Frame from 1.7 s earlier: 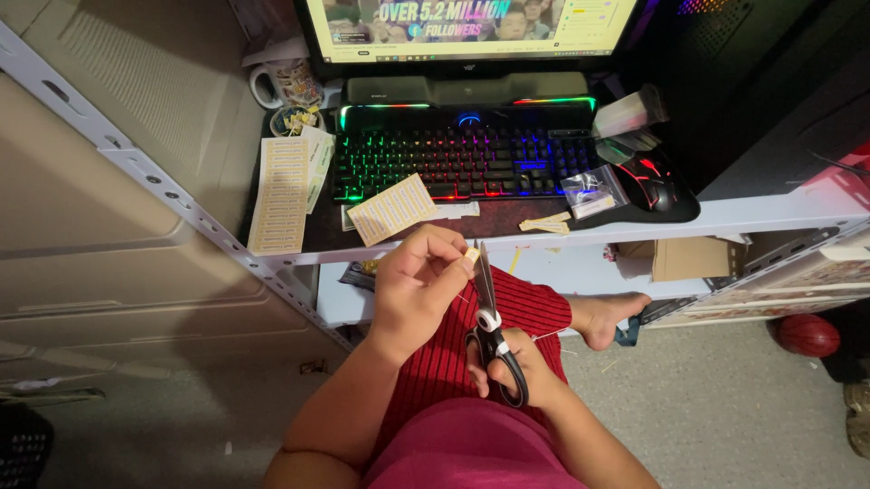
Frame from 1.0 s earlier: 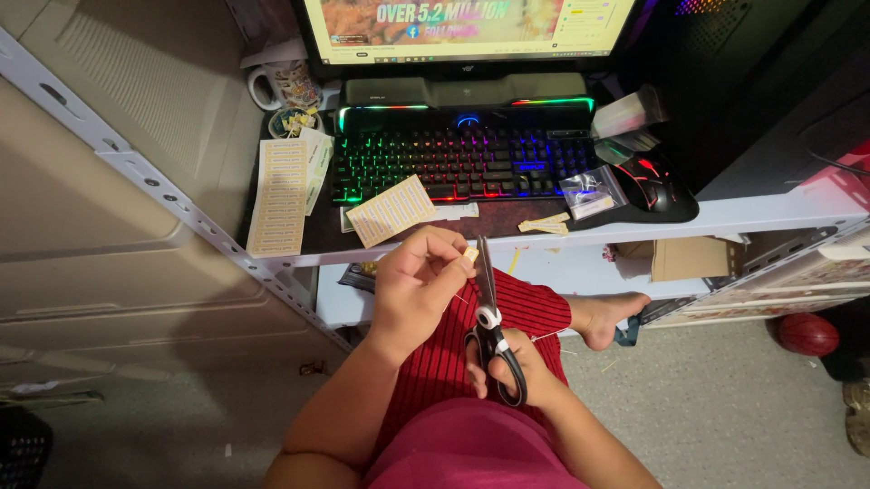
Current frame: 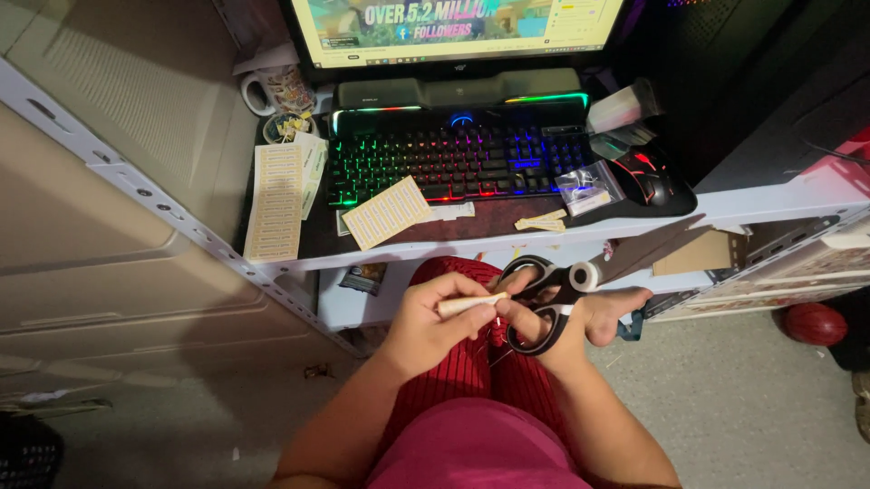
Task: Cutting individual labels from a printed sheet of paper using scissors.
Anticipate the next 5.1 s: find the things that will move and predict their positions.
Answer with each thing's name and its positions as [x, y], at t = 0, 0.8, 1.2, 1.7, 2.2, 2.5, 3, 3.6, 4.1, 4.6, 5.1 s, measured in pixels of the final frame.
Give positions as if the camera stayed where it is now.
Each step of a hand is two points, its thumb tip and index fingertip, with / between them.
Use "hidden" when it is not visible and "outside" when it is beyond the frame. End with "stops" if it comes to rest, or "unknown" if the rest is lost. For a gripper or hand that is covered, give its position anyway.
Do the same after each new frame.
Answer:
black and white scissors: [582, 277] [491, 317] stops
yellow-bordered paper label strip: [470, 304] [450, 273] stops
left hand: [492, 311]/[492, 298] [473, 272]/[472, 278] [475, 274]/[471, 280] [474, 272]/[471, 279] [476, 271]/[473, 277] [477, 272]/[476, 279] [476, 272]/[473, 280] [474, 270]/[468, 283] stops
right hand: [483, 300]/[500, 290] [493, 369]/[463, 354] [490, 372]/[461, 356] [489, 368]/[458, 355] [492, 367]/[463, 356] [495, 369]/[466, 371] [494, 367]/[467, 371] [494, 368]/[469, 372] [492, 368]/[470, 379] [492, 365]/[472, 376] [494, 367]/[470, 367]

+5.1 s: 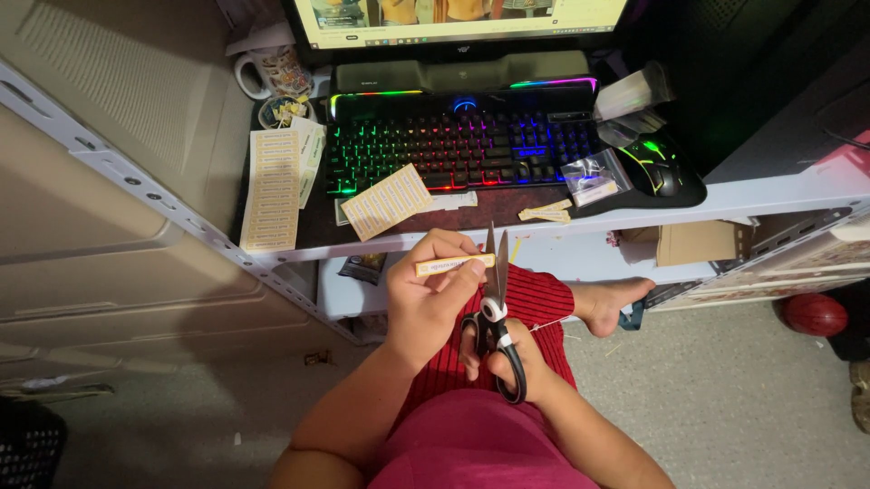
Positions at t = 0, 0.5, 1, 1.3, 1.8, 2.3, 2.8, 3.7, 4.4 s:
black and white scissors: [493, 308] [492, 310] [493, 310] [493, 310] [493, 310] [494, 310] [492, 303] [417, 279] [410, 273]
yellow-bordered paper label strip: [454, 264] [454, 266] [454, 267] [454, 267] [454, 265] [455, 266] [455, 268] [394, 251] [391, 248]
left hand: [478, 263]/[469, 277] [479, 265]/[462, 281] [481, 267]/[473, 274] [479, 268]/[471, 275] [479, 266]/[470, 275] [479, 265]/[472, 275] [481, 266]/[471, 273] [416, 253]/[407, 251] [409, 250]/[406, 248]
right hand: [497, 362]/[473, 360] [494, 363]/[465, 348] [497, 364]/[468, 346] [498, 363]/[467, 349] [496, 363]/[473, 355] [496, 363]/[467, 344] [495, 356]/[470, 364] [641, 283]/[635, 292] [642, 333]/[664, 307]

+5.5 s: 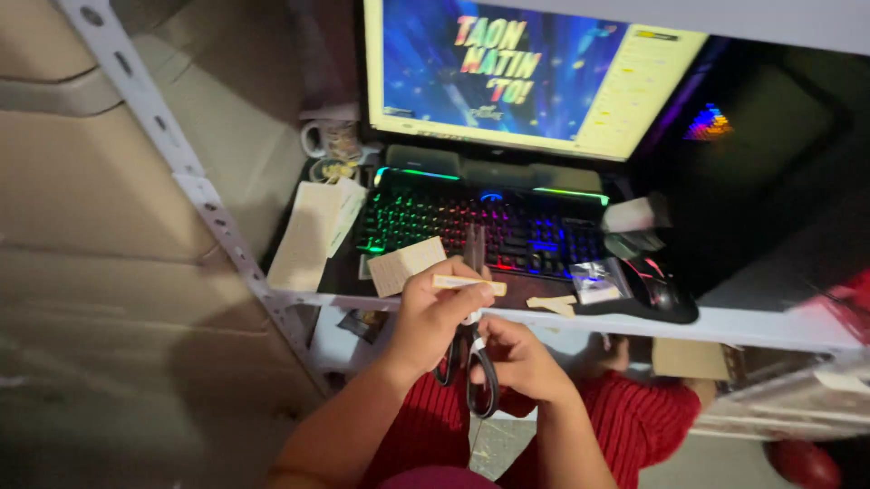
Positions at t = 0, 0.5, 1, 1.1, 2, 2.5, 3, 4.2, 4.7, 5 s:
black and white scissors: [472, 316] [501, 313] [580, 256] [581, 270] [574, 262] [569, 261] [506, 295] [570, 287] [578, 294] [577, 296]
yellow-bordered paper label strip: [469, 285] [471, 269] [474, 294] [479, 300] [485, 273] [477, 260] [466, 246] [480, 294] stops
left hand: [489, 290]/[483, 294] [494, 266]/[484, 280] [501, 292]/[488, 295] [507, 303]/[495, 305] [504, 278]/[508, 278] [493, 267]/[493, 267] [487, 248]/[488, 245] [500, 307]/[488, 310] [497, 318]/[484, 316] [488, 315]/[485, 315]
right hand: [470, 376]/[473, 349] [480, 370]/[469, 345] [506, 290]/[521, 265] [504, 296]/[525, 273] [503, 286]/[521, 273] [514, 290]/[513, 291] [518, 343]/[480, 344] [500, 320]/[508, 305] stops

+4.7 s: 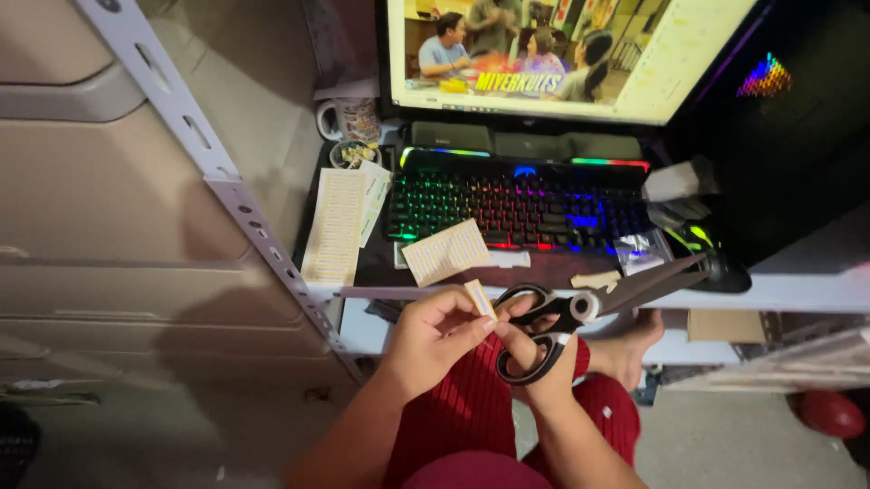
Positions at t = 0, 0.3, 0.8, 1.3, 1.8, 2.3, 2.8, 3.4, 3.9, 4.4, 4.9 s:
black and white scissors: [582, 307] [580, 309] [561, 318] [498, 357] [494, 357] [494, 356] [493, 356] [496, 359] stops
yellow-bordered paper label strip: [481, 300] [480, 300] [473, 290] [476, 280] [476, 278] [477, 279] [476, 279] [480, 283] stops
left hand: [495, 326]/[481, 323] [486, 322]/[482, 321] [479, 313]/[472, 316] [482, 303]/[474, 307] [481, 300]/[469, 309] [480, 300]/[471, 308] [481, 300]/[472, 309] [481, 306]/[472, 313] stops
right hand: [493, 321]/[514, 308] [494, 323]/[513, 312] [487, 348]/[494, 350] [498, 411]/[480, 403] [491, 407]/[480, 409] [492, 407]/[481, 413] [493, 406]/[483, 415] [498, 410]/[484, 414] [497, 411]/[482, 403] [501, 412]/[484, 414] [502, 412]/[480, 398]

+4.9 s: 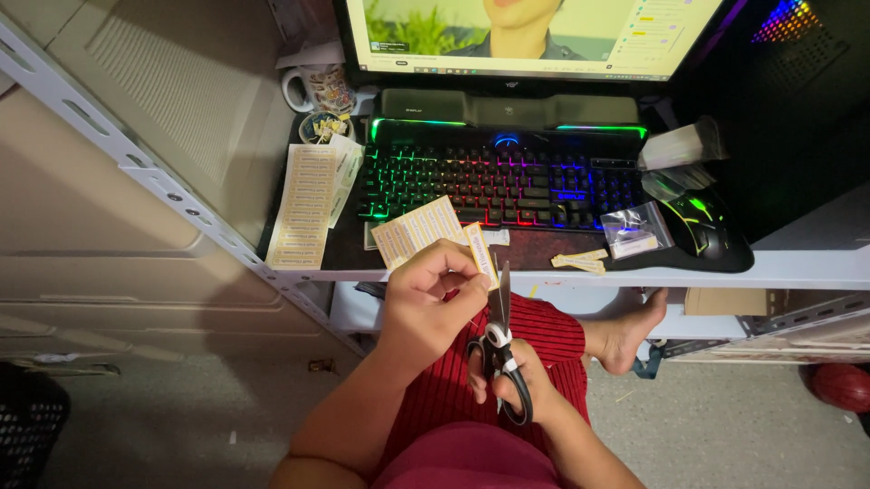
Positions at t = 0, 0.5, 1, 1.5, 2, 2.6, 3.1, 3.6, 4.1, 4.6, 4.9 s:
black and white scissors: [498, 334] [500, 335] [501, 334] [501, 335] [499, 334] [501, 335] [505, 332] [572, 309] [595, 267] [488, 334] [482, 339]
yellow-bordered paper label strip: [481, 257] [485, 259] [486, 258] [485, 259] [485, 258] [488, 257] [492, 258] [488, 267] [471, 272] [454, 270] [454, 280]
left hand: [483, 279]/[476, 287] [487, 281]/[480, 289] [488, 280]/[480, 290] [488, 282]/[480, 290] [487, 281]/[479, 290] [489, 282]/[483, 287] [494, 281]/[486, 291] [498, 284]/[490, 290] [499, 292]/[489, 287] [470, 278]/[474, 273] [470, 282]/[474, 279]
right hand: [500, 386]/[478, 372] [504, 388]/[484, 388] [504, 386]/[486, 388] [504, 390]/[483, 387] [502, 387]/[479, 372] [504, 387]/[487, 391] [502, 386]/[481, 370] [504, 346]/[496, 336] [494, 285]/[515, 275] [476, 389]/[454, 376] [480, 397]/[449, 393]

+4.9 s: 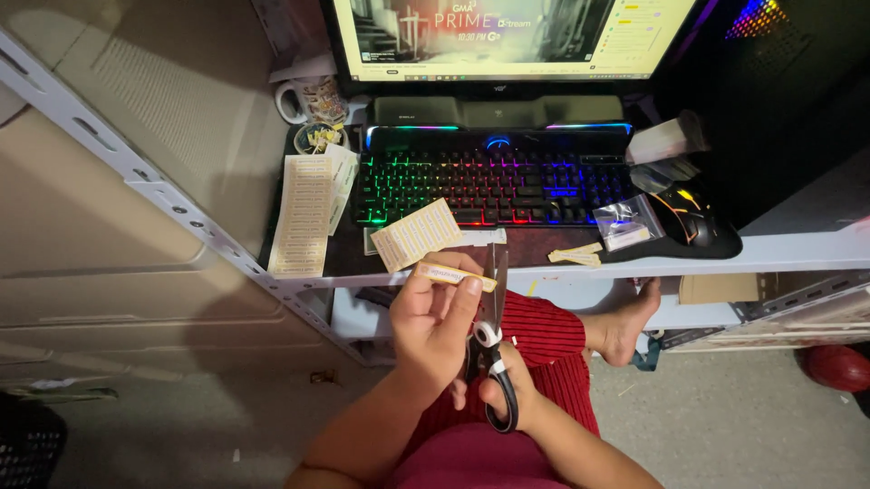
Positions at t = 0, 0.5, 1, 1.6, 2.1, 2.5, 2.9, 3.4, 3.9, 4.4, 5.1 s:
black and white scissors: [487, 334] [488, 331] [490, 330] [493, 329] [494, 328] [497, 327] [493, 332] [623, 314] [627, 302] [516, 339] [509, 340]
yellow-bordered paper label strip: [457, 277] [457, 277] [460, 277] [462, 280] [464, 278] [468, 278] [472, 277] [494, 315] [491, 313] [475, 296] [483, 301]
left hand: [473, 278]/[476, 276] [475, 279]/[478, 275] [478, 280]/[482, 276] [483, 281]/[479, 277] [484, 278]/[486, 277] [488, 279]/[490, 277] [491, 279]/[490, 275] [516, 310]/[505, 320] [516, 308]/[510, 307] [501, 289]/[491, 298] [506, 292]/[497, 300]
right hand: [488, 390]/[456, 390] [490, 386]/[457, 383] [491, 386]/[458, 387] [493, 385]/[460, 386] [497, 383]/[462, 380] [501, 382]/[466, 384] [498, 375]/[475, 358] [522, 319]/[543, 311] [521, 310]/[540, 308] [511, 394]/[482, 376] [506, 393]/[479, 395]

